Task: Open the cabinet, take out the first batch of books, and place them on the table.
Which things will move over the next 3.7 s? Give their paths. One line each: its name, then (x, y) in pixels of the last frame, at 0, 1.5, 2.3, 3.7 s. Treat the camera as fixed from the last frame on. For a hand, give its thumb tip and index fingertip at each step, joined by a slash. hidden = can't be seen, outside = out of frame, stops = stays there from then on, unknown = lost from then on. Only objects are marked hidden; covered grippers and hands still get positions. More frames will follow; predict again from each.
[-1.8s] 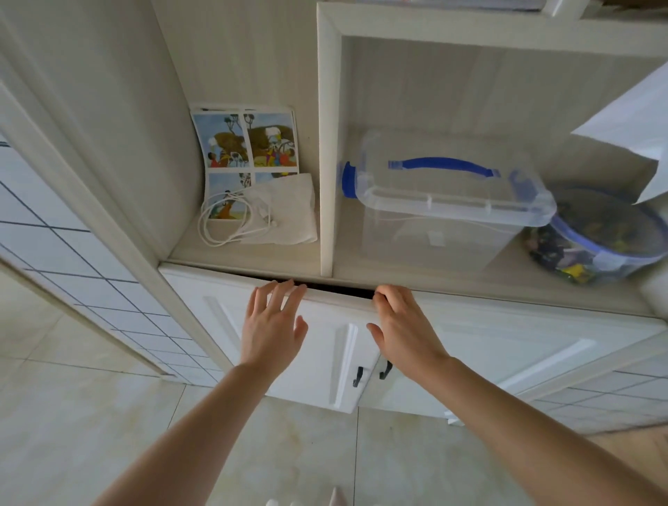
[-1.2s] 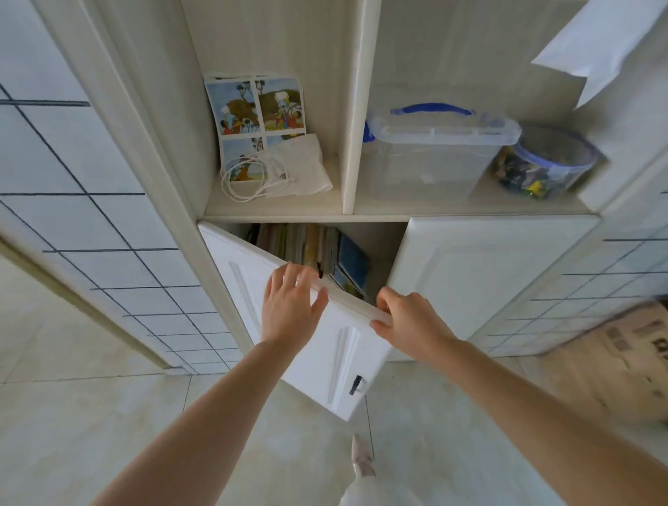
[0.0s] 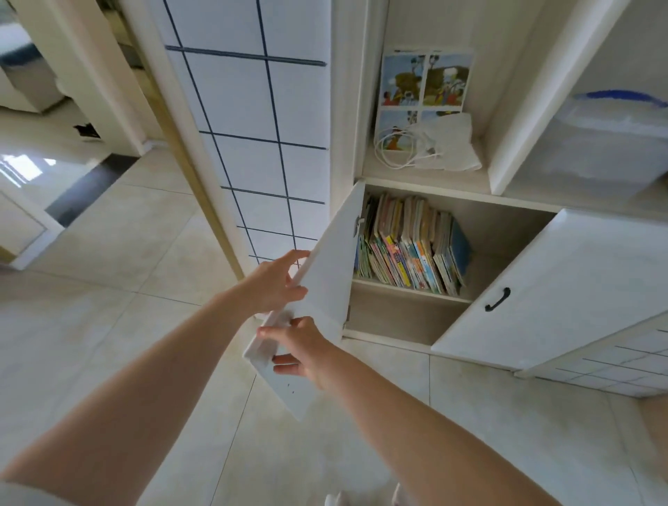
white cabinet door with black handle: (313, 297) (332, 282) stops
left hand: (306, 289)/(311, 252) (427, 251)/(415, 237) (431, 249)/(415, 234) (457, 272)/(436, 261)
right hand: (256, 327)/(281, 322) (455, 247)/(458, 255) (433, 248)/(446, 252) (444, 251)/(446, 259)

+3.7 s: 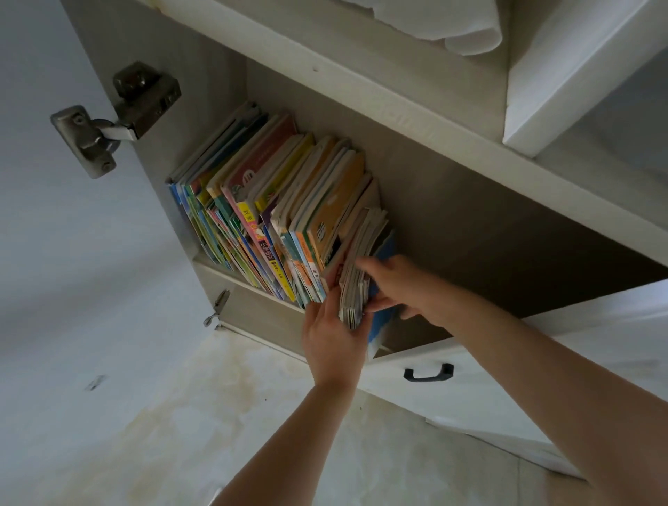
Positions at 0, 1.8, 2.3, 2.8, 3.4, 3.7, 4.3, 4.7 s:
stack of books with blue cover: (367, 273) (343, 301) (311, 329) outside hidden hidden hidden hidden
left hand: (370, 310)/(339, 278) (351, 332)/(309, 296) (301, 347)/(283, 310) outside unknown
right hand: (352, 266)/(357, 281) (364, 289)/(378, 243) (348, 306)/(368, 255) outside/(268, 391) unknown

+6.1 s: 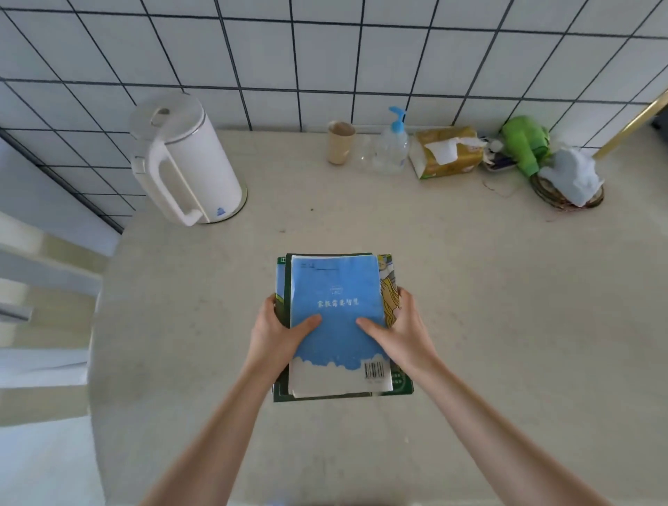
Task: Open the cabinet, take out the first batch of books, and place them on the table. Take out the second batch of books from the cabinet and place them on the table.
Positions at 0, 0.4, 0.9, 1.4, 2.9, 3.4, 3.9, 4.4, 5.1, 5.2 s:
stack of books with blue cover: (338, 326) (331, 283) (335, 318) (331, 289) (312, 289) (312, 289) hidden hidden hidden hidden
left hand: (319, 316)/(292, 302) (308, 301)/(281, 269) (294, 328)/(294, 295) (301, 313)/(285, 306) (327, 284)/(322, 266) (471, 448)/(485, 444) outside unknown
right hand: (356, 316)/(385, 294) (349, 305)/(364, 272) (363, 325)/(366, 290) (352, 307)/(357, 285) (375, 307)/(380, 286) outside/(540, 498) outside unknown

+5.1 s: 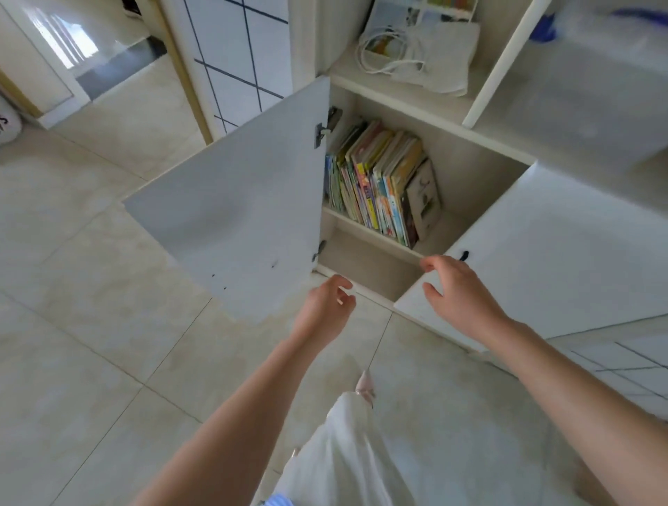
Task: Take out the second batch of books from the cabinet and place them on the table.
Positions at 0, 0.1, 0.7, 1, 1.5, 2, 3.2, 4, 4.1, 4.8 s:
stack of books with white and orange covers: (413, 195) (413, 195) (413, 195) (407, 191) (410, 186) (415, 187) (409, 189) (403, 201) (397, 210) (397, 221)
left hand: (350, 296)/(352, 286) (366, 272)/(367, 264) (397, 211)/(389, 195) (396, 200)/(385, 178) (405, 207)/(393, 183) (425, 220)/(401, 192) (415, 213)/(395, 189) (412, 217)/(397, 197) (404, 224)/(390, 203) (401, 220)/(381, 205)
right hand: (425, 282)/(422, 260) (435, 255)/(428, 234) (410, 173)/(416, 181) (388, 150)/(403, 174) (396, 160)/(412, 166) (412, 167)/(407, 176) (418, 164)/(413, 180) (421, 184)/(418, 190) (416, 200)/(416, 192) (411, 205)/(408, 187)

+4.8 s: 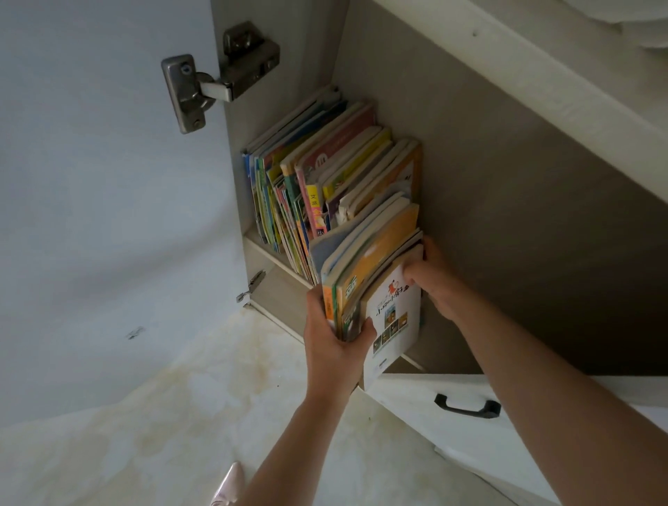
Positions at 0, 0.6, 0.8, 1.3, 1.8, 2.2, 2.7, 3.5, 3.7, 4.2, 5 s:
stack of books with white and orange covers: (371, 287) (369, 283) (364, 292) (280, 357) hidden hidden hidden hidden hidden hidden hidden
left hand: (377, 321)/(342, 283) (351, 334)/(301, 280) (340, 340)/(301, 290) (250, 439)/(203, 360) unknown
right hand: (401, 277)/(400, 239) (399, 296)/(425, 248) (393, 301)/(426, 255) (351, 360)/(377, 267) unknown

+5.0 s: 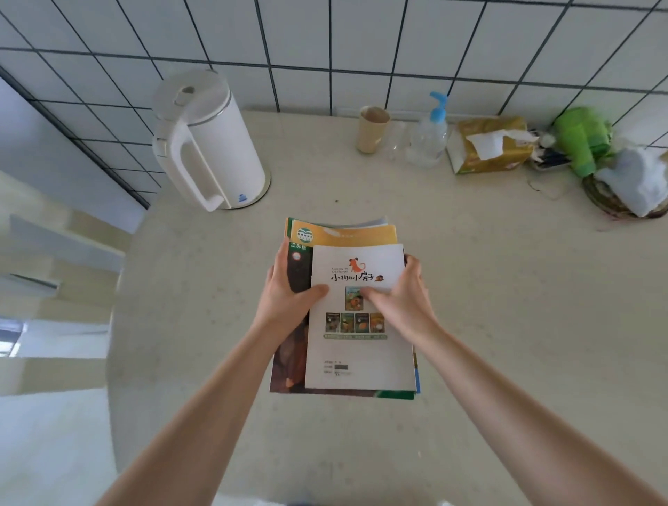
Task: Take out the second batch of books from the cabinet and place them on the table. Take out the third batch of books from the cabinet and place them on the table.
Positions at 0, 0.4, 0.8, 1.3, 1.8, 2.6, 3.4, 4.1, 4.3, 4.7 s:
stack of books with white and orange covers: (348, 311) (333, 306) (332, 304) (330, 301) (330, 301) (340, 336) hidden hidden hidden hidden
left hand: (329, 287)/(292, 235) (321, 285)/(280, 245) (315, 280)/(287, 262) (316, 272)/(285, 250) (301, 292)/(282, 259) (453, 494)/(473, 477) unknown
right hand: (363, 288)/(395, 262) (354, 292)/(385, 265) (347, 286)/(366, 270) (343, 289)/(380, 255) (369, 294)/(387, 272) outside unknown

